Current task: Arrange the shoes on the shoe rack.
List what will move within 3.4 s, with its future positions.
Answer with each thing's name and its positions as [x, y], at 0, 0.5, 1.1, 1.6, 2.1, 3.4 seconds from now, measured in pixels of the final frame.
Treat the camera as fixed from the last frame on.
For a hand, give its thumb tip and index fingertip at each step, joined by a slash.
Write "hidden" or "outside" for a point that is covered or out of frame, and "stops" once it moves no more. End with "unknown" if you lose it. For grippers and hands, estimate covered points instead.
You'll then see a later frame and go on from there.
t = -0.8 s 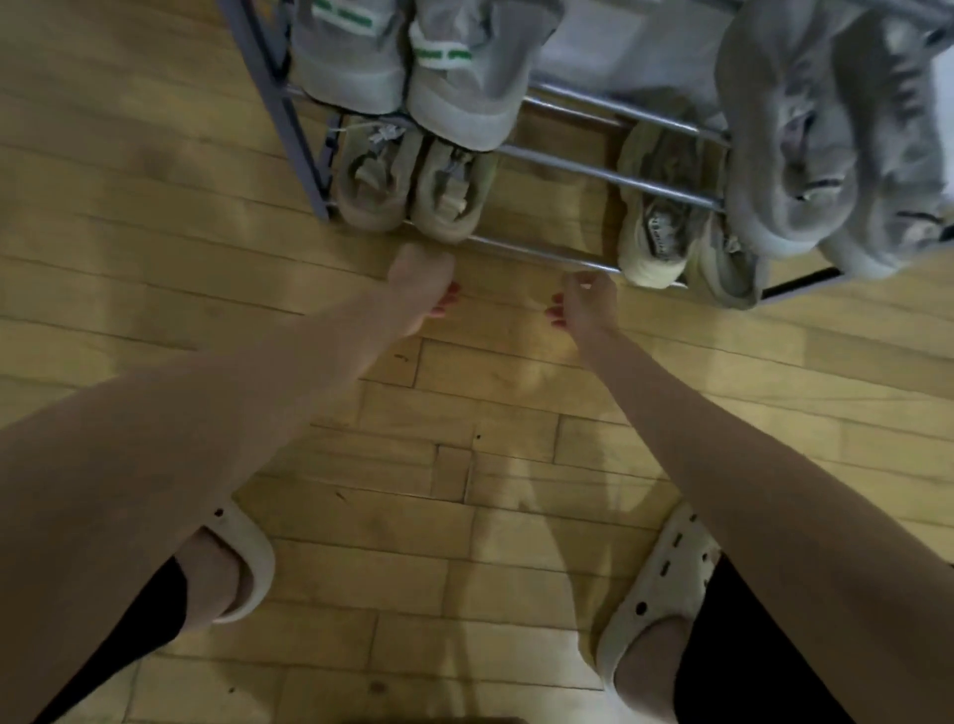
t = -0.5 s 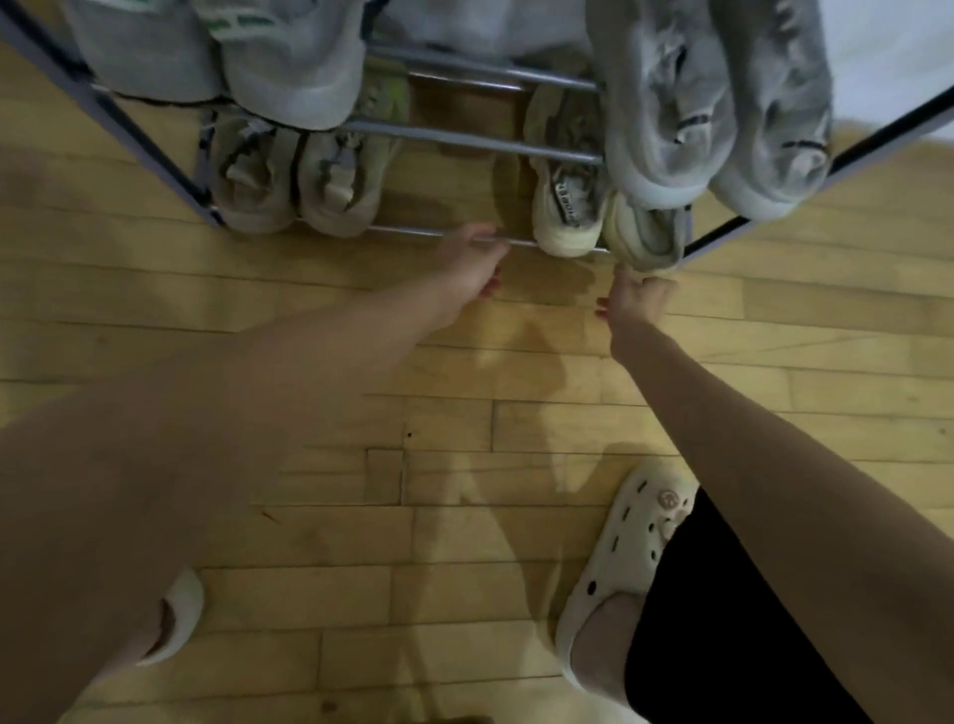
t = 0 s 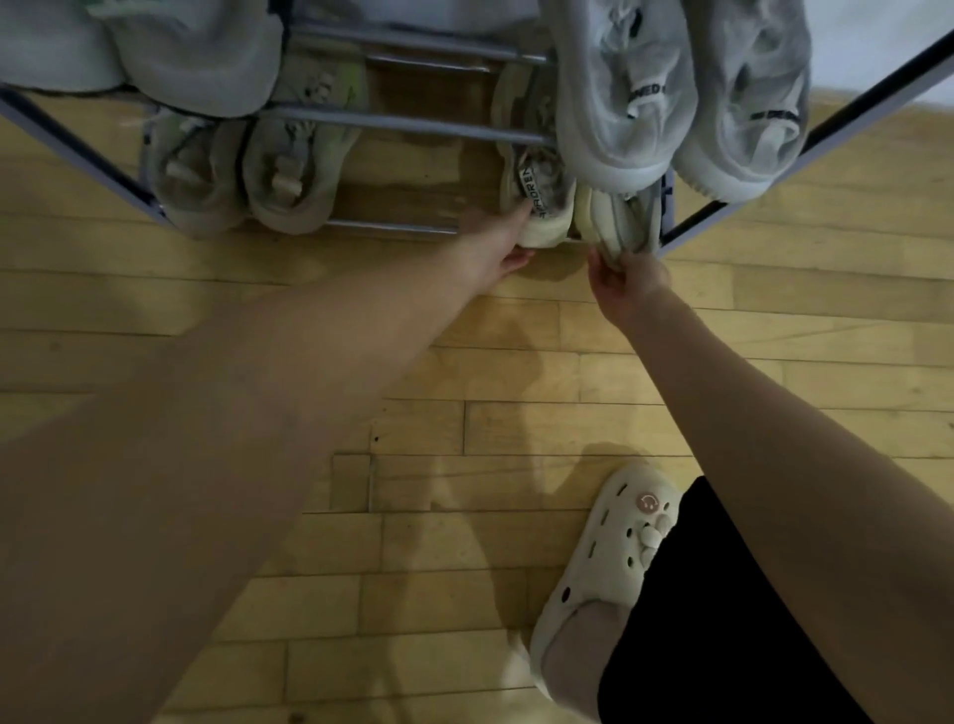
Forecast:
cream sneaker with lettered tongue: [534, 157] [451, 181] [452, 195] [452, 195] [452, 195] [538, 171]
cream sneaker with lettered tongue: [619, 216] [592, 255] [558, 347] [507, 321] [592, 276] [623, 213]
left hand: [533, 199]/[510, 218] [450, 233]/[438, 244] [459, 226]/[462, 266] [442, 352]/[469, 355] [516, 278]/[512, 303] [539, 220]/[504, 222]
right hand: [612, 261]/[613, 245] [653, 332]/[643, 324] [683, 375]/[666, 374] [592, 325]/[578, 341] [576, 336]/[605, 322] [593, 243]/[650, 212]

